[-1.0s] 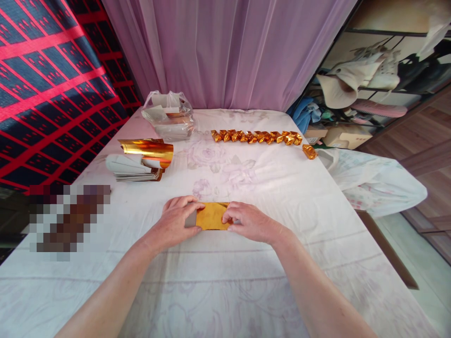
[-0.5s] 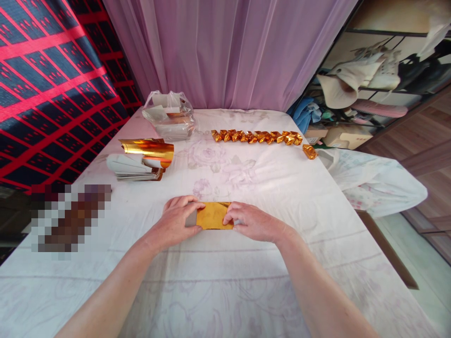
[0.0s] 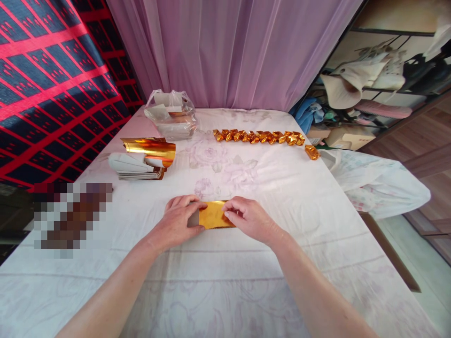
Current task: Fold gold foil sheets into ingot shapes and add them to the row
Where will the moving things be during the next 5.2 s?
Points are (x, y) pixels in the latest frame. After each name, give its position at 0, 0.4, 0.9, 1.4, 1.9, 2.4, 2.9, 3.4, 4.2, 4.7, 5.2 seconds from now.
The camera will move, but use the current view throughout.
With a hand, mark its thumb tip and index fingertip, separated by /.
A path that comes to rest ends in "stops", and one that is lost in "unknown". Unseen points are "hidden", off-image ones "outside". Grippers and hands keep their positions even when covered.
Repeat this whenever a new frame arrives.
left hand: (200, 227)/(206, 208) (207, 224)/(207, 206) (212, 223)/(207, 206) (211, 224)/(207, 206) (211, 223)/(207, 207) (211, 223)/(207, 206) (210, 223)/(207, 206) (214, 224)/(210, 207) (220, 221)/(213, 205) (217, 221)/(213, 206) (215, 221)/(213, 205)
right hand: (228, 213)/(223, 216) (221, 217)/(221, 219) (221, 220)/(224, 223) (227, 219)/(232, 221) (234, 218)/(238, 219) (240, 217)/(244, 218) (232, 212)/(232, 215) (231, 222)/(228, 222) stops

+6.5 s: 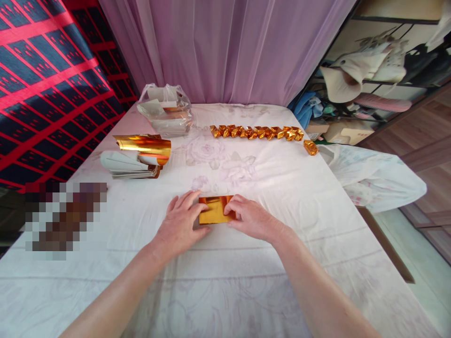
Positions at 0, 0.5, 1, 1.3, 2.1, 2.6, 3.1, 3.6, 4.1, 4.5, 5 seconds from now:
left hand: (204, 225)/(206, 211) (209, 224)/(206, 224) (208, 219)/(205, 223) (209, 216)/(204, 221) (204, 211)/(209, 205) (226, 236)/(226, 217) (229, 241)/(227, 218) stops
right hand: (232, 221)/(226, 217) (230, 221)/(225, 215) (228, 220)/(225, 216) (233, 214)/(231, 218) (233, 207)/(235, 213) (231, 207)/(234, 214) (232, 208)/(236, 214) (235, 206)/(238, 213) (235, 206)/(238, 214) (235, 208)/(239, 214) (228, 209)/(237, 213)

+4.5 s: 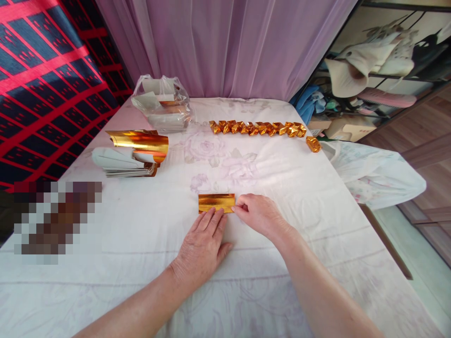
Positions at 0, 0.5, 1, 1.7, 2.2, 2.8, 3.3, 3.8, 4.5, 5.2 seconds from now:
left hand: (232, 242)/(226, 217) (231, 241)/(226, 216) (231, 242)/(225, 217) (231, 242)/(226, 216) (229, 241)/(227, 216) (227, 238)/(226, 216) (228, 238)/(227, 215) (229, 239)/(226, 216) (232, 243)/(226, 216) (221, 241)/(215, 217)
right hand: (236, 207)/(240, 214) (229, 209)/(238, 212) (235, 210)/(243, 214) (230, 209)/(227, 210) (227, 210)/(226, 210) (232, 208)/(224, 208) (234, 207)/(224, 207) (236, 209)/(233, 207) (234, 207)/(231, 209) (231, 208)/(229, 215)

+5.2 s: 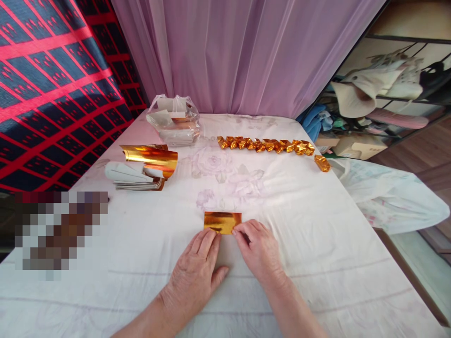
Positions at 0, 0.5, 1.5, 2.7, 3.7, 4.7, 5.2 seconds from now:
left hand: (226, 264)/(221, 237) (214, 262)/(210, 235) (211, 259)/(212, 235) (217, 256)/(216, 234) (236, 282)/(233, 246) (228, 268)/(216, 235) (224, 263)/(214, 234)
right hand: (237, 228)/(235, 235) (238, 228)/(236, 235) (223, 242)/(215, 234) (232, 230)/(231, 233) (242, 229)/(240, 233) stops

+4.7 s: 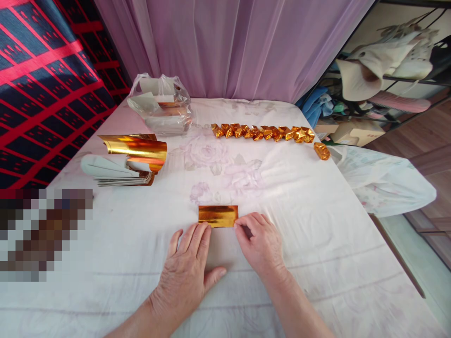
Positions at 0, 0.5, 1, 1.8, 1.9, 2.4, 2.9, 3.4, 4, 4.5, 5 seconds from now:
gold foil sheet: (218, 216) (218, 217) (216, 216) (218, 216) (218, 216) (218, 215) (218, 214) (218, 214) (219, 216) (221, 229) (221, 226)
left hand: (225, 263)/(212, 229) (221, 258)/(210, 228) (220, 257)/(209, 228) (217, 249)/(207, 221) (217, 248)/(208, 221) (215, 249)/(209, 222) (217, 250)/(215, 226) (206, 250)/(201, 225) (191, 229)/(199, 216) (186, 231)/(200, 229) (198, 235)/(202, 231)
right hand: (240, 222)/(237, 227) (241, 222)/(237, 226) (217, 234)/(210, 220) (237, 234)/(232, 219) (239, 234)/(235, 218) (220, 246)/(216, 225) (238, 239)/(235, 224) (240, 235)/(234, 223) (246, 224)/(239, 215) (249, 229)/(243, 236) (245, 226)/(242, 218)

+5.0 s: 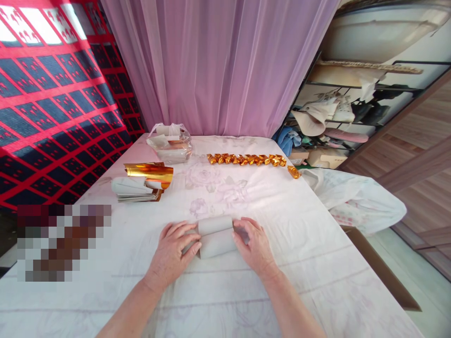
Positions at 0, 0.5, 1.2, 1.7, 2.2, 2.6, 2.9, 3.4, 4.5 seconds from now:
gold foil sheet: (216, 235) (217, 238) (209, 228) (211, 222) (215, 226) (217, 228) (219, 231) (212, 239) (214, 238)
left hand: (196, 242)/(200, 241) (195, 244)/(199, 239) (191, 239)/(198, 230) (194, 242)/(199, 230) (200, 253)/(209, 237) (199, 253)/(208, 252) (195, 244)/(194, 227) (193, 240)/(193, 235) (210, 260)/(212, 245)
right hand: (236, 233)/(233, 227) (238, 232)/(235, 226) (227, 240)/(220, 236) (211, 253)/(206, 236) (212, 249)/(210, 239) (224, 243)/(217, 238) (236, 237)/(230, 237) (229, 239)/(225, 237) (234, 238)/(225, 232)

